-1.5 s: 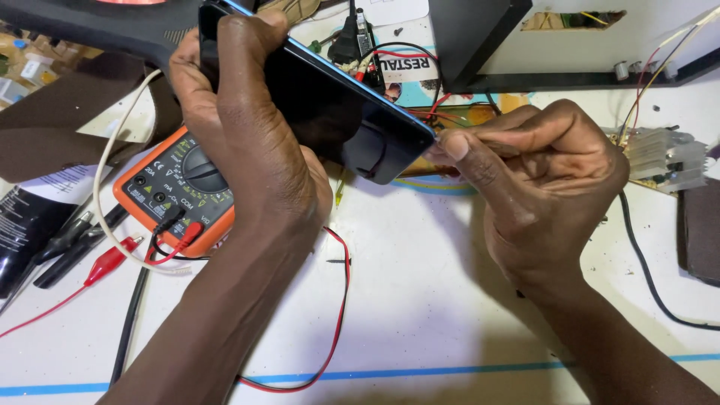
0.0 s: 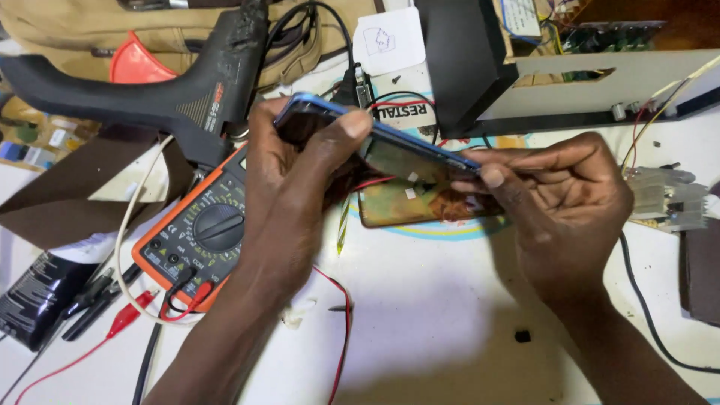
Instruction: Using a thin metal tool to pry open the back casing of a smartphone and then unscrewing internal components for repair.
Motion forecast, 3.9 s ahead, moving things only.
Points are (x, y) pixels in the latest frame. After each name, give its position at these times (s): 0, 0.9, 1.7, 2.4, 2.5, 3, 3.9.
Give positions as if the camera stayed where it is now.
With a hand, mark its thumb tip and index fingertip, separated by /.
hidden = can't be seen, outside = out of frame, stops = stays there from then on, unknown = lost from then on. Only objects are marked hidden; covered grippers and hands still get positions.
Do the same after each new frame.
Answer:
smartphone body: (382, 146) (415, 253) (418, 229) (406, 219) (412, 218) (418, 210) (426, 212)
blue phone back cover with white inside: (394, 134) (454, 224) hidden hidden hidden hidden hidden
thin metal pry blade: (518, 170) (542, 192) (572, 153) (558, 152) (557, 173) (556, 192) hidden
left hand: (354, 119)/(318, 112) (441, 227)/(415, 244) (418, 179)/(466, 209) (457, 229)/(406, 119) (480, 234)/(414, 120) (450, 235)/(418, 146) (446, 235)/(427, 156)
right hand: (490, 168)/(517, 171) (496, 205)/(534, 189) (533, 172)/(572, 113) (530, 153)/(553, 143) (533, 163)/(555, 166) (529, 192)/(593, 202) (489, 195)/(496, 231)

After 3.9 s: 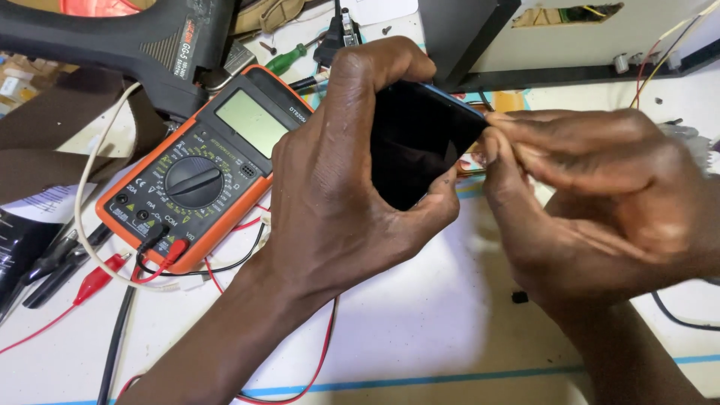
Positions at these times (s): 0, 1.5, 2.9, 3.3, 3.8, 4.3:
smartphone body: (414, 144) (421, 150) (400, 199) (381, 184) (356, 159) (333, 143)
blue phone back cover with white inside: hidden hidden (429, 199) (416, 184) (397, 162) (388, 146)
thin metal pry blade: hidden (544, 127) (554, 142) (480, 174) (451, 194) hidden
left hand: (436, 175)/(414, 70) (455, 185)/(406, 77) (449, 141)/(410, 82) (421, 106)/(367, 65) (386, 80)/(305, 56) (367, 81)/(275, 71)
right hand: (484, 129)/(491, 171) (514, 137)/(580, 151) (517, 139)/(586, 151) (460, 173)/(503, 177) (427, 195)/(479, 200) (399, 194)/(430, 217)

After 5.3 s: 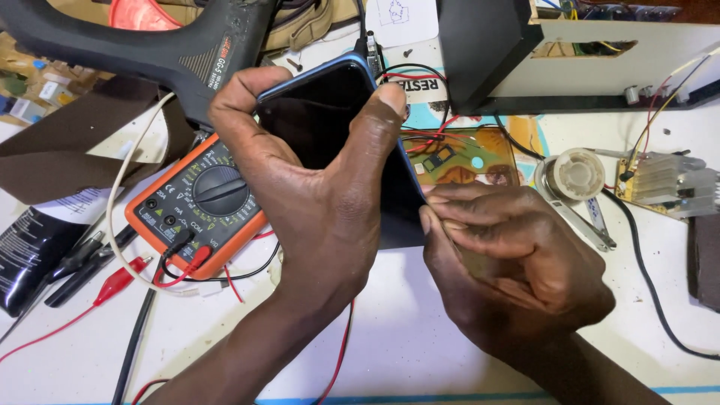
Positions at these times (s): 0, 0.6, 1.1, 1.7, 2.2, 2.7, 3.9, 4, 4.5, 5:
smartphone body: (349, 152) (356, 161) (354, 154) (399, 149) (396, 174) (369, 191) (343, 143) (346, 146) (260, 75) (269, 79)
blue phone back cover with white inside: (407, 163) (403, 172) (424, 174) (442, 141) (430, 147) (449, 144) (696, 156) (661, 156) (459, 134) (384, 60)
thin metal pry blade: hidden (467, 230) (480, 226) (495, 221) (513, 206) (547, 202) hidden hidden hidden hidden
left hand: (385, 91)/(287, 81) (381, 96)/(294, 74) (414, 106)/(309, 86) (455, 170)/(364, 54) (399, 169)/(374, 34) (346, 101)/(389, 62) (290, 45)/(353, 27) (290, 46)/(349, 29) (145, 13)/outside (153, 15)/outside
right hand: (421, 213)/(456, 241) (441, 230)/(489, 243) (422, 212)/(451, 240) (456, 203)/(510, 227) (475, 177)/(515, 200) (514, 151)/(548, 177) outside outside/(714, 129) (522, 107)/(567, 117) (434, 52)/(441, 62)

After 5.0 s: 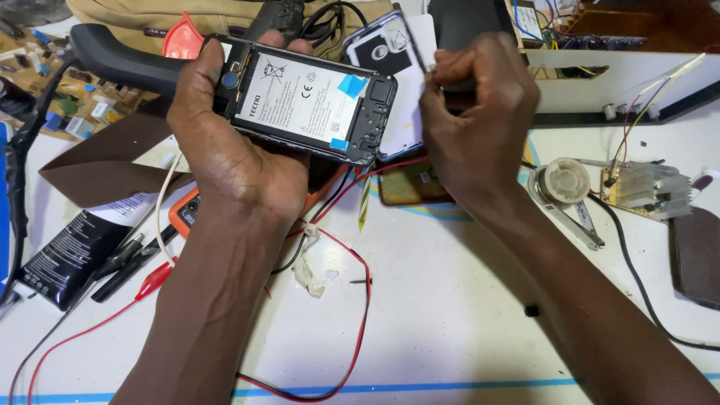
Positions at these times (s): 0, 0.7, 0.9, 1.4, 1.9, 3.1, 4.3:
smartphone body: (298, 101) (299, 105) (300, 108) (298, 112) (298, 113) (274, 104) (411, 199)
blue phone back cover with white inside: (396, 84) (390, 108) (395, 110) (414, 110) (459, 176) (416, 76) (413, 63)
thin metal pry blade: hidden (414, 97) (411, 108) (405, 47) stops
purple and white screwdriver: (718, 187) (718, 187) (718, 187) (718, 187) (718, 187) (718, 187) outside
amber translucent phone case: (414, 183) (414, 183) (414, 183) (414, 183) (474, 211) (416, 235) (416, 235)
left hand: (211, 51)/(266, 34) (214, 51)/(241, 48) (217, 52)/(244, 46) (230, 54)/(247, 56) (232, 57)/(247, 57) (182, 42)/(209, 41) (434, 119)/(450, 142)
right hand: (438, 77)/(446, 86) (422, 113)/(415, 96) (431, 120)/(424, 110) (435, 156)/(431, 153) (487, 217)/(482, 212) (434, 132)/(428, 127) outside

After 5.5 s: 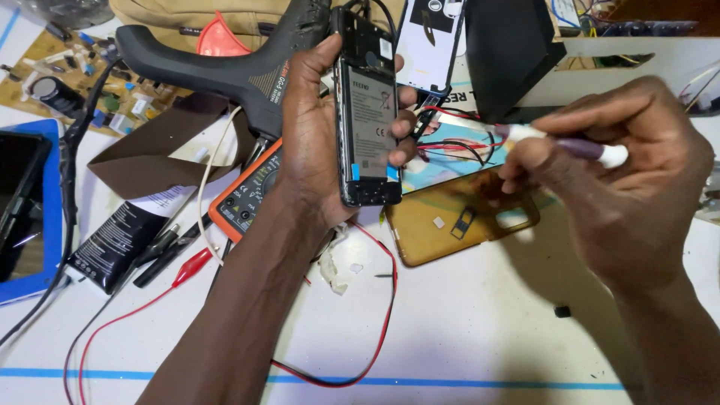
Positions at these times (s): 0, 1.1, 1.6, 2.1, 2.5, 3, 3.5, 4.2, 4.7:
smartphone body: (369, 110) (393, 104) (393, 107) (397, 106) (392, 105) (390, 106) (390, 108) (373, 97) (388, 121)
purple and white screwdriver: (534, 137) (453, 187) (451, 186) (453, 183) (458, 178) (465, 180) (466, 177) (484, 179) (514, 156)
left hand: (332, 42)/(399, 67) (354, 37)/(431, 67) (362, 42)/(433, 75) (370, 45)/(441, 90) (367, 44)/(438, 91) (361, 43)/(427, 79) (363, 44)/(425, 80) (336, 31)/(398, 57) (418, 60)/(435, 104)
right hand: (523, 142)/(558, 127) (451, 192)/(464, 173) (444, 189)/(454, 176) (455, 180)/(440, 185) (458, 189)/(445, 179) (466, 182)/(463, 159) (463, 180)/(463, 162) (483, 186)/(483, 171) (511, 162)/(516, 145)

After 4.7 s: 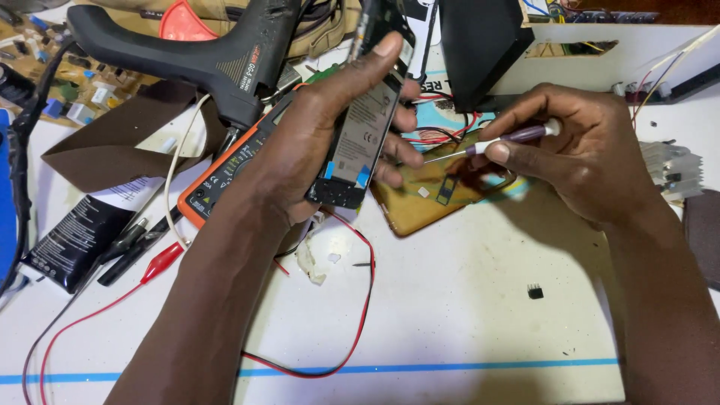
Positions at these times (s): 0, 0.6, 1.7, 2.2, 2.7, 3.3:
smartphone body: (366, 110) (385, 123) (389, 128) (369, 111) (371, 119) (374, 123)
purple and white screwdriver: (493, 144) (519, 135) outside outside outside (717, 84)
left hand: (393, 45)/(414, 93) (411, 62)/(445, 105) (419, 69)/(443, 116) (392, 45)/(417, 87) (396, 56)/(417, 90) (400, 62)/(416, 92)
right hand: (490, 151)/(494, 134) (517, 141)/(520, 124) outside outside (687, 176)/outside (670, 124)/(699, 121)

